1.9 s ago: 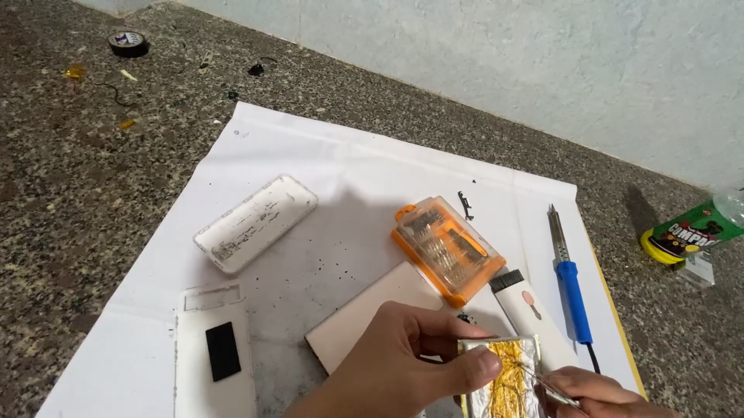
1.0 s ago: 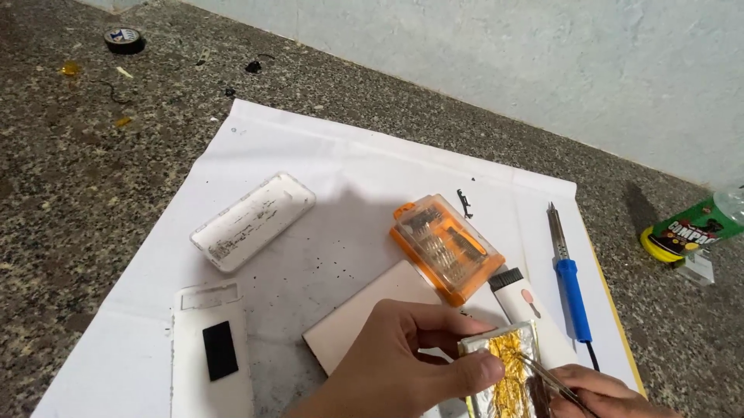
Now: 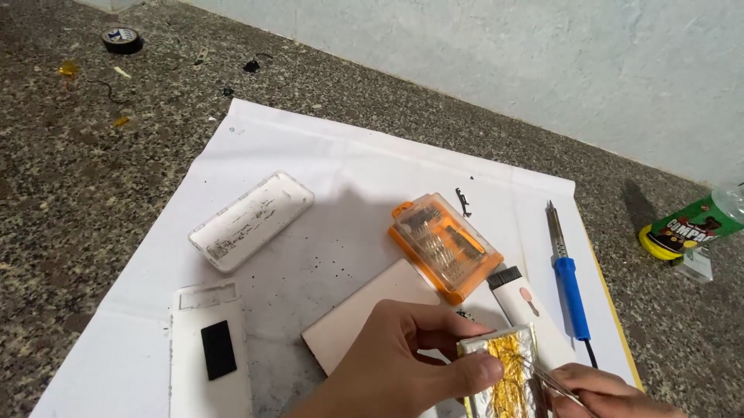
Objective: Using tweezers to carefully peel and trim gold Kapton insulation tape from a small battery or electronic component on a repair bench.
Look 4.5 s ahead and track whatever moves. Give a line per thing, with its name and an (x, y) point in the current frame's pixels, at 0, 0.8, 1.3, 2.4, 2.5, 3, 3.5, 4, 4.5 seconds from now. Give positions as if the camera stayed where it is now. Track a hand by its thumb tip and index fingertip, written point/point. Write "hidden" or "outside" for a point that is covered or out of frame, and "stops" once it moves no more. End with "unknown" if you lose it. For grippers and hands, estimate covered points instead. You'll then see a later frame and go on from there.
left hand: (498, 364)/(494, 342) (500, 372)/(498, 350) (499, 366)/(499, 347) (502, 372)/(495, 357) (504, 372)/(499, 355) (503, 373)/(499, 357) (502, 374)/(502, 363) (501, 365)/(501, 353) (498, 362)/(494, 344)
right hand: outside/(585, 395) (552, 399)/(554, 404) (561, 414)/(585, 399) (541, 397)/(544, 384) (557, 404)/(550, 387) (573, 403)/(556, 384) (552, 386)/(589, 409) (564, 394)/(589, 404) (560, 416)/(572, 401)

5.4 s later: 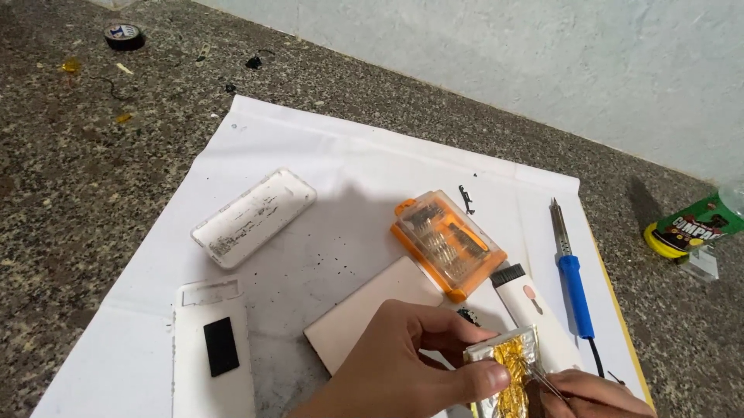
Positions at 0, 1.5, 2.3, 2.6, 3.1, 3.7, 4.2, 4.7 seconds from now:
silver battery with gold tape: (506, 375) (502, 376) (499, 376) (498, 375) (496, 375) (496, 376) (454, 392) (434, 407)
metal tweezers: (553, 390) (555, 382) (545, 383) (541, 382) (534, 378) (539, 378) (577, 393) (588, 387)
left hand: (507, 372)/(504, 357) (497, 356)/(493, 345) (497, 366)/(493, 353) (498, 364)/(492, 351) (495, 359)/(487, 346) (494, 357)/(484, 351) (467, 373)/(488, 357) (486, 359)/(494, 366)
right hand: (539, 389)/(548, 379) (558, 376)/(550, 401) (538, 378)/(539, 401) (534, 378)/(534, 392) (542, 394)/(527, 387) (549, 399)/(548, 383) (554, 385)/(589, 376) (559, 376)/(587, 365)

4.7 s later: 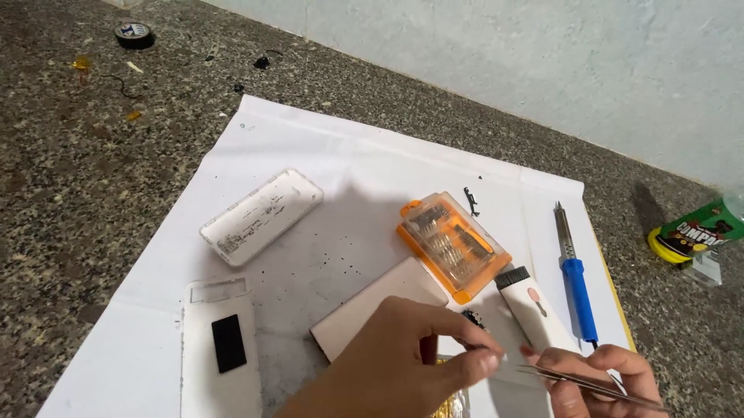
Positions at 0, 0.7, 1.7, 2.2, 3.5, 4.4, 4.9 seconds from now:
silver battery with gold tape: (449, 402) (449, 402) (449, 402) (424, 397) stops
metal tweezers: (591, 385) (573, 394) (596, 380) (514, 375) stops
left hand: (492, 357)/(500, 363) (504, 377)/(499, 397) (463, 296)/(453, 329) (438, 346)/(410, 351) (430, 351)/(413, 364) stops
right hand: (562, 375)/(590, 365) (551, 398)/(583, 390) (556, 374)/(588, 366) (477, 381)/(485, 371) (470, 383)/(476, 381) (487, 391)/(487, 377) (489, 387)/(485, 372)

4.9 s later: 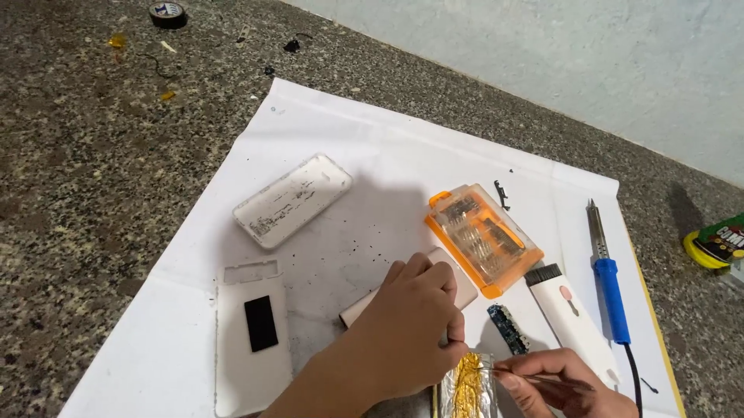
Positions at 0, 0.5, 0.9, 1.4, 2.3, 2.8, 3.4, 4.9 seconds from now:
right hand: (513, 382)/(509, 367) (497, 376)/(504, 371) (502, 376)/(504, 372) (499, 376)/(503, 373) (494, 368)/(500, 366) stops

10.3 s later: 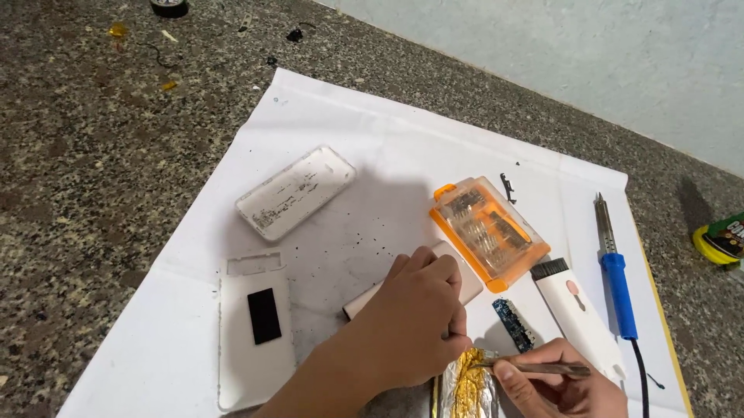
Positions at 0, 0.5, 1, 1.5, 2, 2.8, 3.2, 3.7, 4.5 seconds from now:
metal tweezers: (532, 367) (531, 367) (531, 370) (529, 369) (527, 371) (526, 369) (526, 371) (539, 364) (555, 359)
left hand: (463, 339)/(444, 348) (460, 335)/(440, 343) (460, 336)/(443, 346) (460, 334)/(440, 344) (457, 334)/(439, 345) (460, 335)/(443, 347) (461, 337)/(443, 349) (467, 339)/(454, 351) (493, 340)/(496, 347)
right hand: (496, 362)/(506, 369) (493, 359)/(504, 368) (492, 366)/(500, 373) (490, 364)/(494, 370) (491, 370)/(492, 368) (488, 366)/(498, 369) (490, 370)/(502, 374) (504, 364)/(512, 368) (526, 346)/(524, 351)

